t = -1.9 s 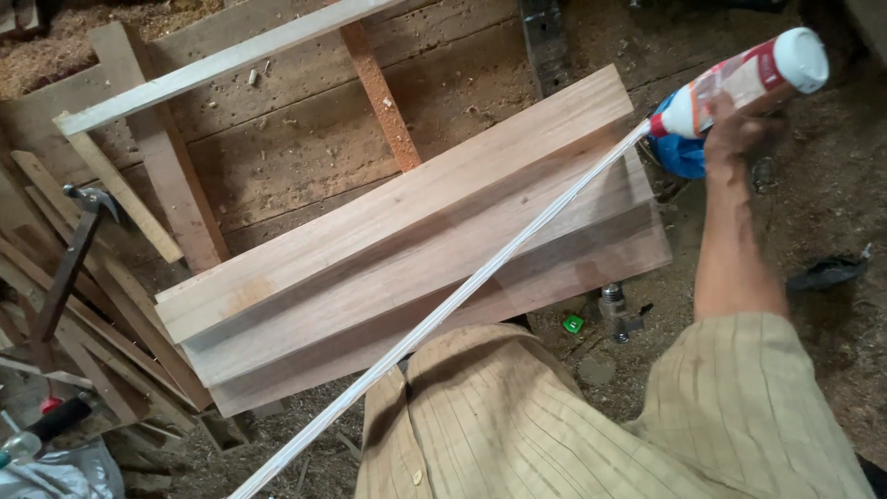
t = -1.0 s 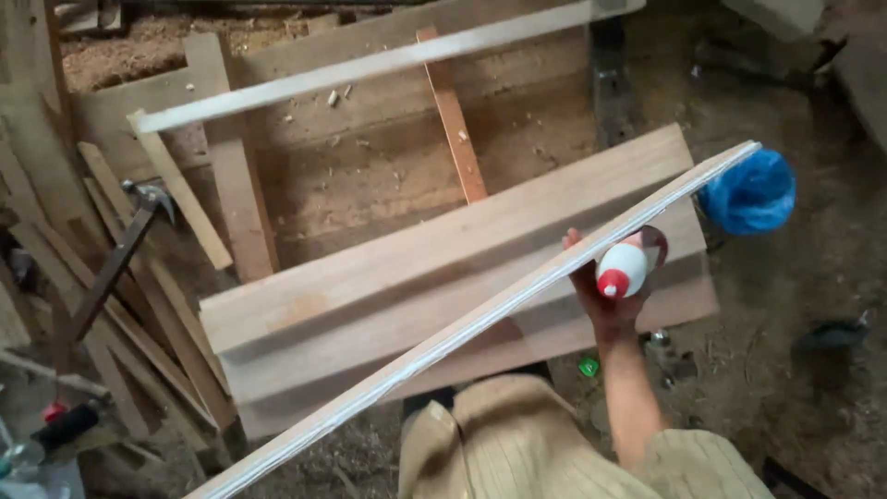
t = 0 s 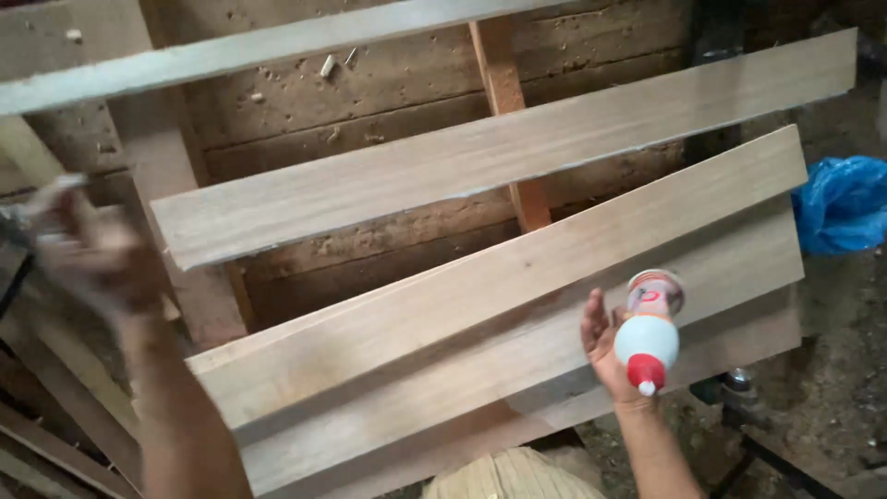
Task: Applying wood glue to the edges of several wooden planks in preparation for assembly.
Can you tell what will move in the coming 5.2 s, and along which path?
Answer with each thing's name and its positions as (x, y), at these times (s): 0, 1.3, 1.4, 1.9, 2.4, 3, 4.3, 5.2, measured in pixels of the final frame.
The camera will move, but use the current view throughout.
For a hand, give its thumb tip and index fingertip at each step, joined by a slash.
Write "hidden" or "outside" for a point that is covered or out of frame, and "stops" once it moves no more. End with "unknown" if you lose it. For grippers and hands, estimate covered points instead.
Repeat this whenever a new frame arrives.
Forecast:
white glue bottle with red cap: (649, 330) (637, 370) (648, 374) (666, 384) (801, 401) outside outside outside
pale narrow plank with yellow stain: (513, 277) (500, 280) (495, 273) (452, 158) stops
wide pale wooden board: (527, 333) (527, 333) (527, 333) (527, 333) (538, 361) outside outside outside
left hand: (78, 204)/(80, 183) (474, 329)/(468, 247) (468, 315)/(469, 235) (468, 223)/(456, 171) (476, 409)/(469, 358) outside outside outside
right hand: (637, 312)/(625, 315) (642, 355)/(609, 348) (656, 358)/(624, 356) (689, 379)/(645, 370) (811, 418)/(771, 385) outside outside outside

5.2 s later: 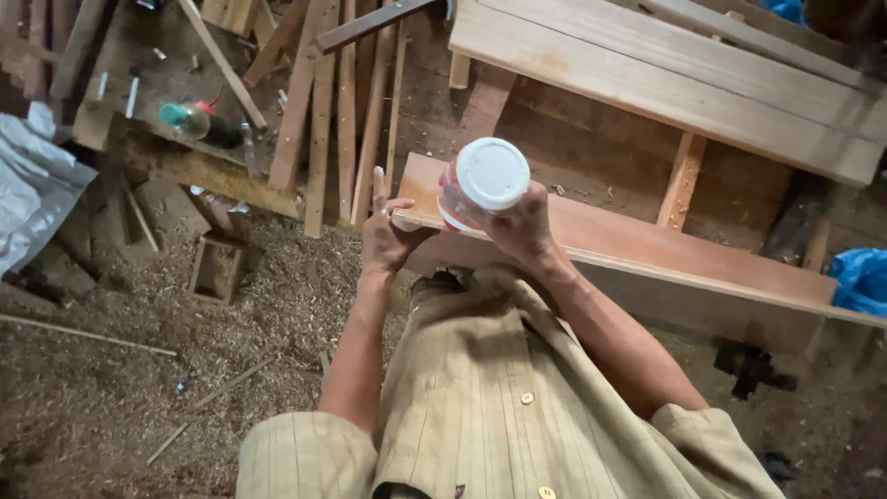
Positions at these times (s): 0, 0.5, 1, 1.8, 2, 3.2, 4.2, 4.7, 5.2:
white glue bottle with red cap: (481, 187) (585, 215) (653, 223) (840, 268) outside outside (744, 227) (531, 180) (423, 164)
wide pale wooden board: (644, 280) (663, 281) (698, 280) (732, 285) (733, 286) (744, 278) (766, 291) (664, 265) (615, 253)
left hand: (443, 229)/(405, 189) (441, 232)/(407, 188) (464, 222)/(420, 186) (596, 270)/(611, 234) (597, 272)/(606, 240) (598, 268)/(599, 233) (587, 259)/(582, 208) (461, 245)/(406, 202) (451, 251)/(374, 202)
right hand: (463, 198)/(484, 200) (562, 219)/(583, 213) (630, 233)/(661, 216) (819, 275)/(844, 263) outside outside (720, 235)/(743, 227) (524, 194)/(534, 186) (426, 177)/(428, 175)

